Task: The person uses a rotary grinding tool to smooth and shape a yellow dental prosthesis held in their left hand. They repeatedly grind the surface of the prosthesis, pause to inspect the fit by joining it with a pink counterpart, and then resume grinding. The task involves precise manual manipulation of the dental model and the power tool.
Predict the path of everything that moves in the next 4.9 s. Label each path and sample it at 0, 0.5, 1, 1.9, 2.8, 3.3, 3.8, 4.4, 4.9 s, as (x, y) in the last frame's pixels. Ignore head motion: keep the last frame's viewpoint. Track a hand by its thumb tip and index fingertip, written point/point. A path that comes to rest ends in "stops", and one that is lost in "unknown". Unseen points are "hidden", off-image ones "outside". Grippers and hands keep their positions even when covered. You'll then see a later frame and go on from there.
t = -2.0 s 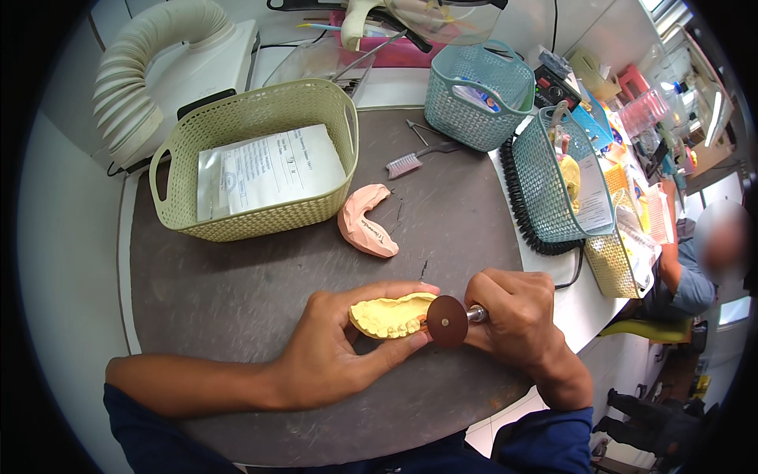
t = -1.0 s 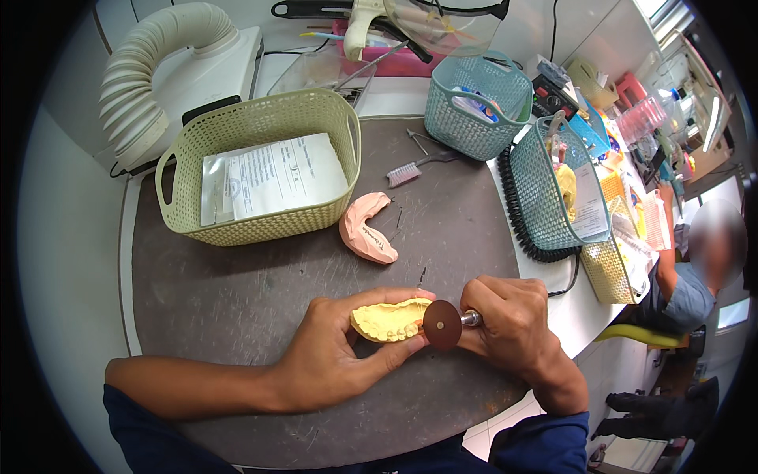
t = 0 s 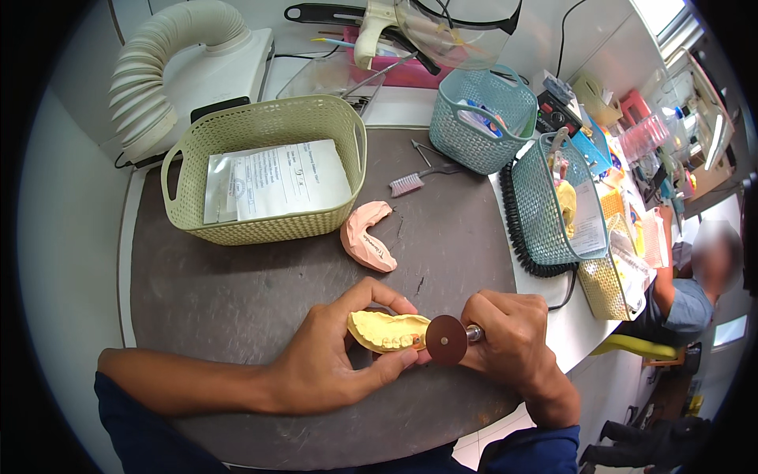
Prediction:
yellow dental model: (386, 331) (388, 319) (386, 312) hidden (386, 315) stops
rotary grinder with brown disc: (471, 334) (466, 328) stops
left hand: (412, 361)/(411, 315) (403, 348)/(412, 305) (409, 345)/(405, 300) unknown

